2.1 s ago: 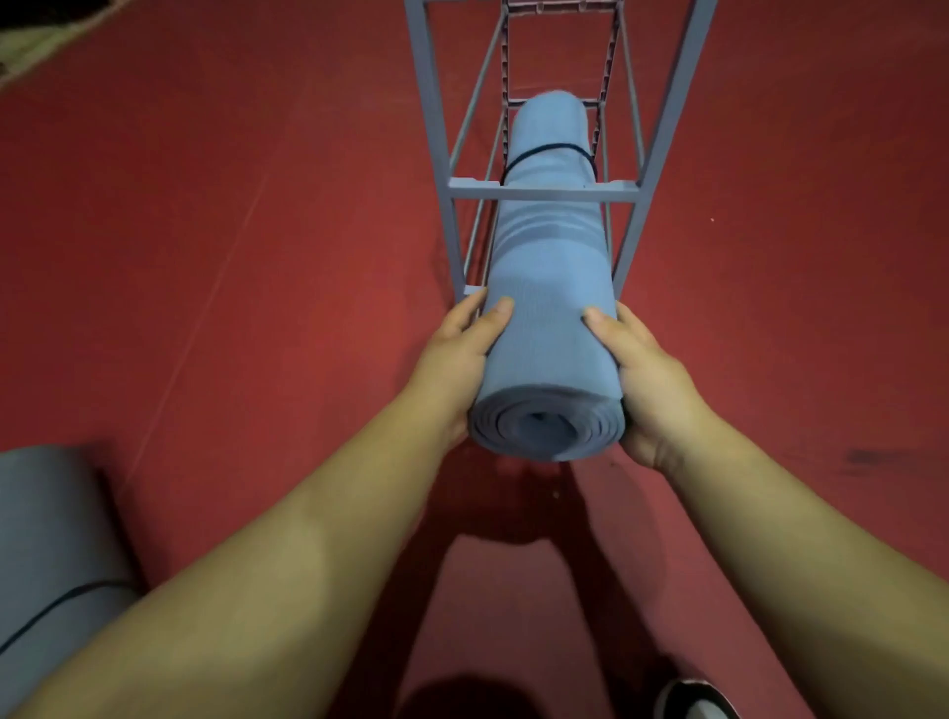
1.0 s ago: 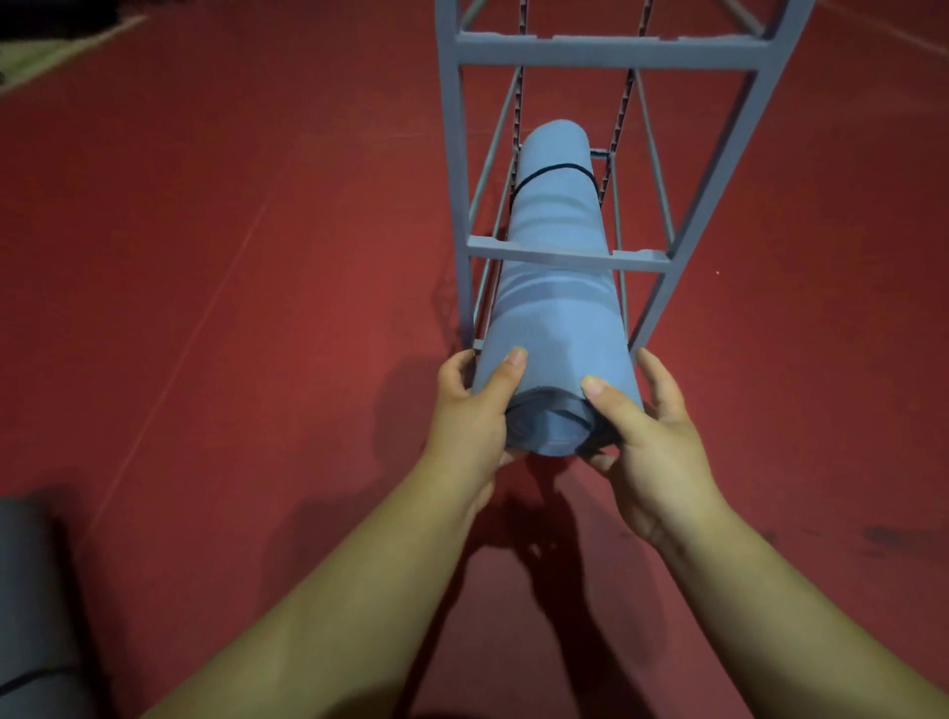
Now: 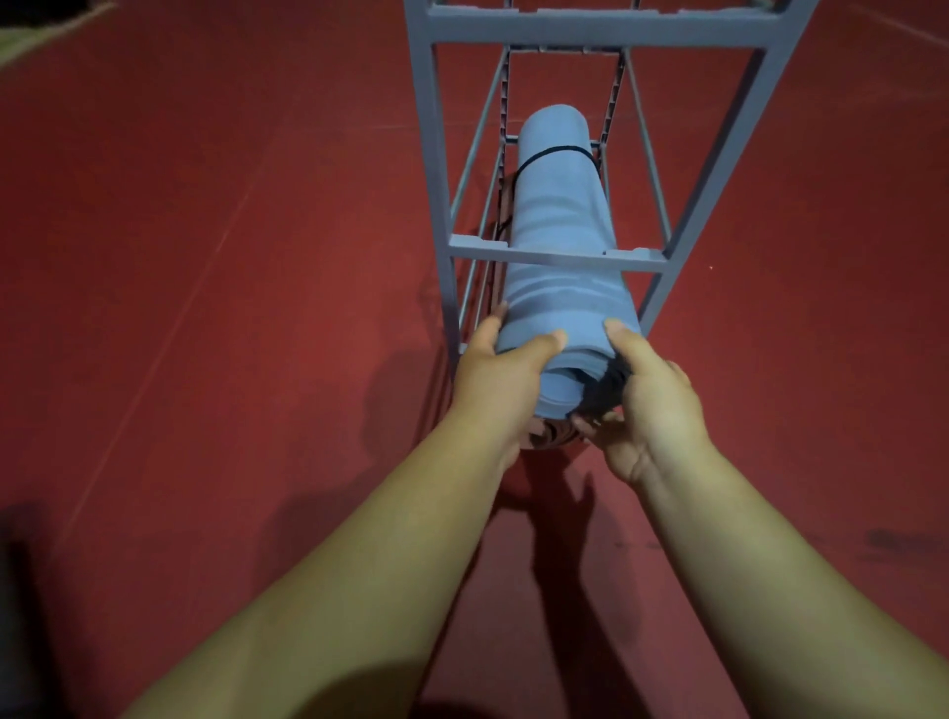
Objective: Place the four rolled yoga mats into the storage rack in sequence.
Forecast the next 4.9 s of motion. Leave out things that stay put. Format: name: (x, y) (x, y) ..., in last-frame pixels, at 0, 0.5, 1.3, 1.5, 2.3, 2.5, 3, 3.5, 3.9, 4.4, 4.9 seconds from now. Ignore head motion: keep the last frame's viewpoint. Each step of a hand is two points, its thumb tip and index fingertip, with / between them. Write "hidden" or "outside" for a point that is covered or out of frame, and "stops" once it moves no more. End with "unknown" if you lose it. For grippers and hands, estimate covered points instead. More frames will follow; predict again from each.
light blue rolled yoga mat: (562, 245) (565, 209) (556, 204) stops
left hand: (567, 338)/(521, 304) (541, 332)/(514, 290) (413, 474)/(366, 426) (199, 637)/(135, 576) outside outside outside unknown
right hand: (601, 320)/(640, 346) (574, 318)/(657, 339) (485, 448)/(541, 412) (319, 573)/(365, 509) outside outside outside/(203, 673) unknown

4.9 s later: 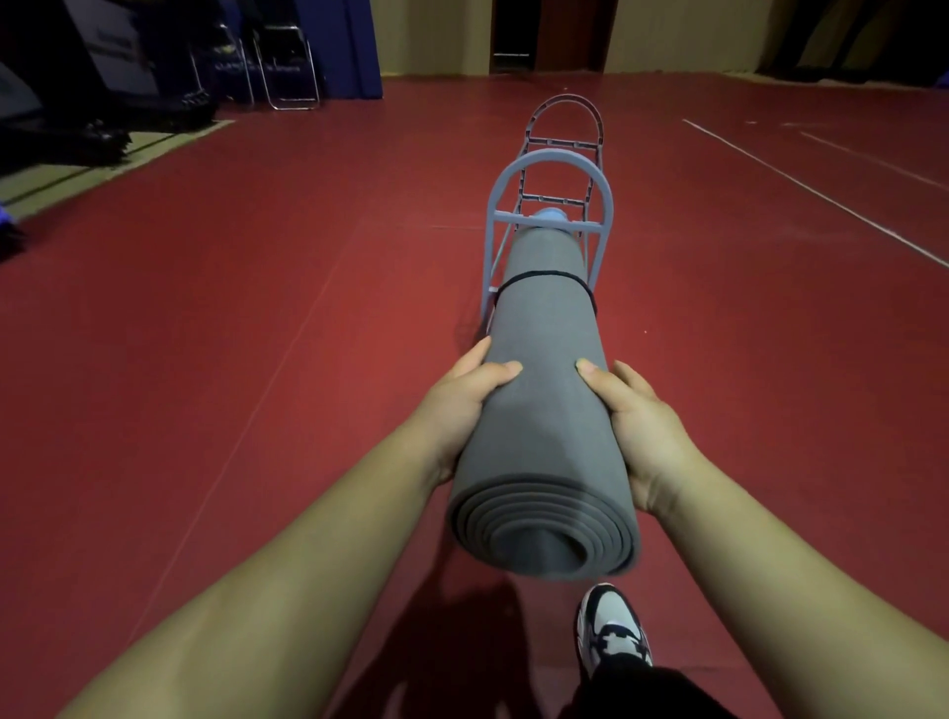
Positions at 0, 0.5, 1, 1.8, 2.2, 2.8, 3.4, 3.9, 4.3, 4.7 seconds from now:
gray rolled yoga mat: (544, 378) (548, 345) (538, 318) (547, 265) (544, 253) (544, 245) (546, 239) (548, 231) (560, 255) (560, 255)
left hand: (519, 371)/(503, 342) (536, 351)/(511, 327) (503, 341)/(496, 335) (534, 269)/(522, 270) (523, 260)/(514, 266) (529, 268)/(515, 254) (520, 258)/(515, 246) (529, 247)/(512, 238) (519, 276)/(499, 255) (450, 333)/(427, 310)
right hand: (579, 359)/(614, 354) (564, 355)/(604, 358) (553, 341)/(575, 337) (559, 285)/(592, 297) (559, 258)/(582, 276) (553, 272)/(574, 264) (543, 254)/(568, 251) (549, 244)/(578, 253) (553, 268)/(585, 265) (513, 306)/(545, 293)

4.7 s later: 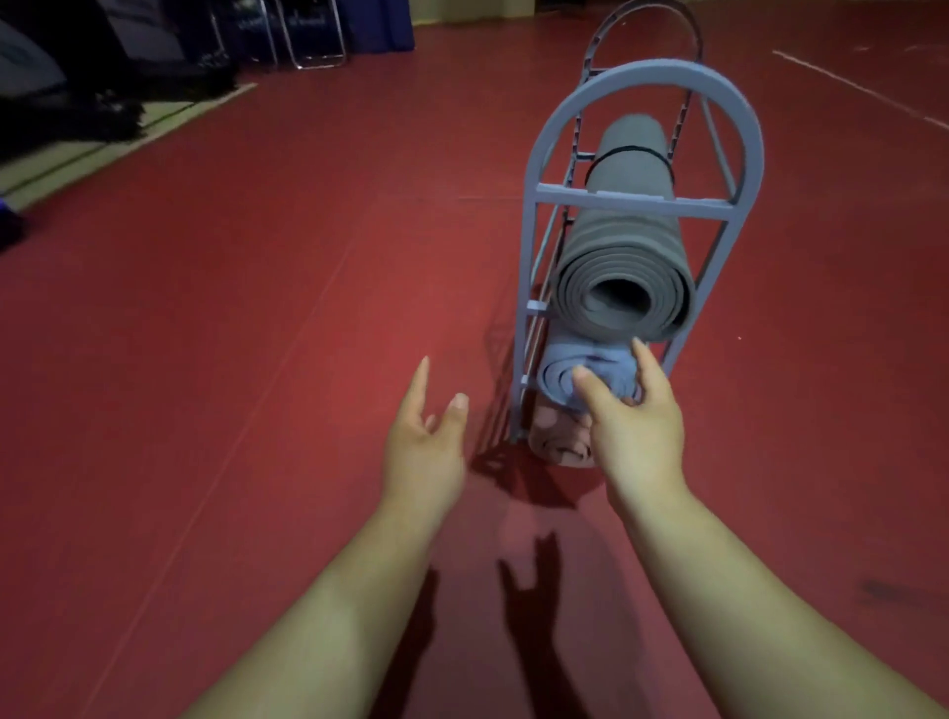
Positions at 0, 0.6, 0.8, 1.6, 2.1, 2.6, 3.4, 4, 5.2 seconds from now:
left hand: (460, 399)/(426, 357) outside outside outside outside outside outside outside outside
right hand: (570, 363)/(625, 332) outside outside outside (125, 307)/(220, 224) outside outside outside outside

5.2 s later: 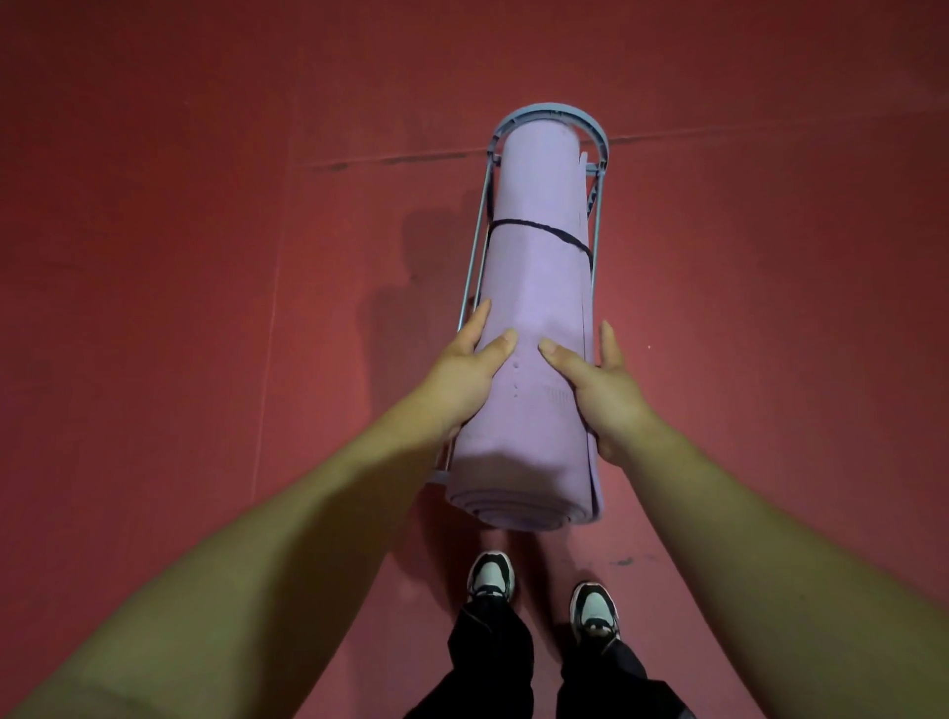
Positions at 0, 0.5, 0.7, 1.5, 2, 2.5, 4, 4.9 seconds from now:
lavender rolled yoga mat: (532, 314) (531, 312) (532, 318) (530, 321) (527, 321) (524, 339) (524, 332) (527, 330)
left hand: (520, 331)/(488, 301) (511, 331)/(485, 302) (509, 335)/(485, 305) (511, 356)/(500, 323) (509, 354)/(497, 325) (505, 379)/(496, 346) (502, 356)/(483, 338) (507, 363)/(502, 341)
right hand: (545, 351)/(595, 323) (541, 340)/(595, 325) (542, 346)/(586, 326) (549, 345)/(589, 312) (535, 347)/(560, 328) (542, 373)/(577, 351) (544, 340)/(577, 318) (541, 350)/(563, 318)

